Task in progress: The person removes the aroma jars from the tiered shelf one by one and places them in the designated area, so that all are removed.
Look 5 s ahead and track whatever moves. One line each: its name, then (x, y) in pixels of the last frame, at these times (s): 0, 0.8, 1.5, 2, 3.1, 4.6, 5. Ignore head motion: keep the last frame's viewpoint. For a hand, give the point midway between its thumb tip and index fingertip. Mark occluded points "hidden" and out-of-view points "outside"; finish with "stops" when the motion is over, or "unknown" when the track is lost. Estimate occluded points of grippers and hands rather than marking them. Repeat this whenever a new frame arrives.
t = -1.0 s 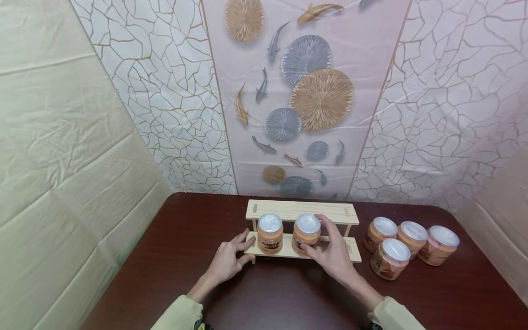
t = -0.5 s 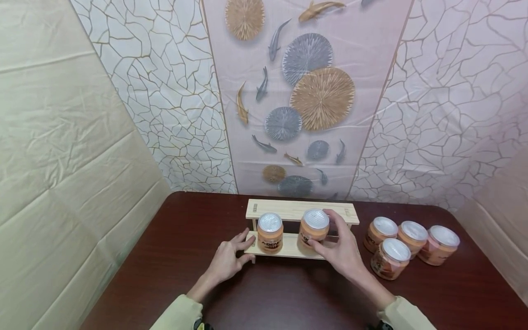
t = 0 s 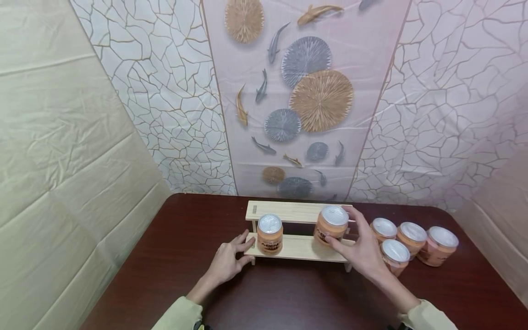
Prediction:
orange aroma jar with white lid: (331, 226) (373, 224) (410, 228) (428, 235) (436, 253) (422, 267) (423, 267)
right hand: (339, 221) (382, 219) (421, 224) (439, 230) (445, 251) (432, 264) (432, 263)

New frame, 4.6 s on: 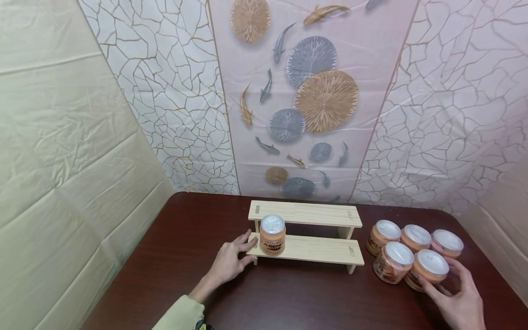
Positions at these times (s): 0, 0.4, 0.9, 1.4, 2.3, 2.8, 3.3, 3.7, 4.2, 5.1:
orange aroma jar with white lid: (272, 236) (272, 236) (272, 236) (272, 236) (272, 236) (272, 236) (272, 236) (272, 236) (273, 234) (284, 228)
right hand: (437, 268) (436, 267) (436, 265) (438, 255) (349, 239) (311, 237) (293, 234) (285, 234) (280, 231) (291, 223)

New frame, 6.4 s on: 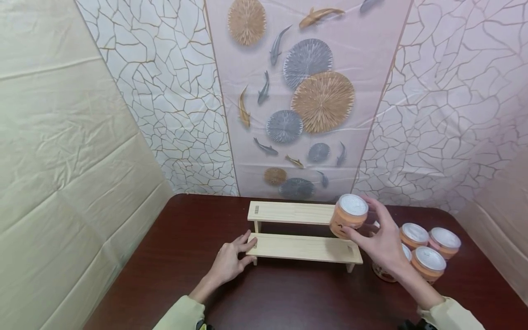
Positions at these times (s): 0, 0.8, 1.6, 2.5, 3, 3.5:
orange aroma jar with white lid: (348, 216) (395, 218) (442, 230) (476, 253) (472, 262) (469, 271)
right hand: (356, 212) (407, 215) (452, 225) (489, 247) unknown

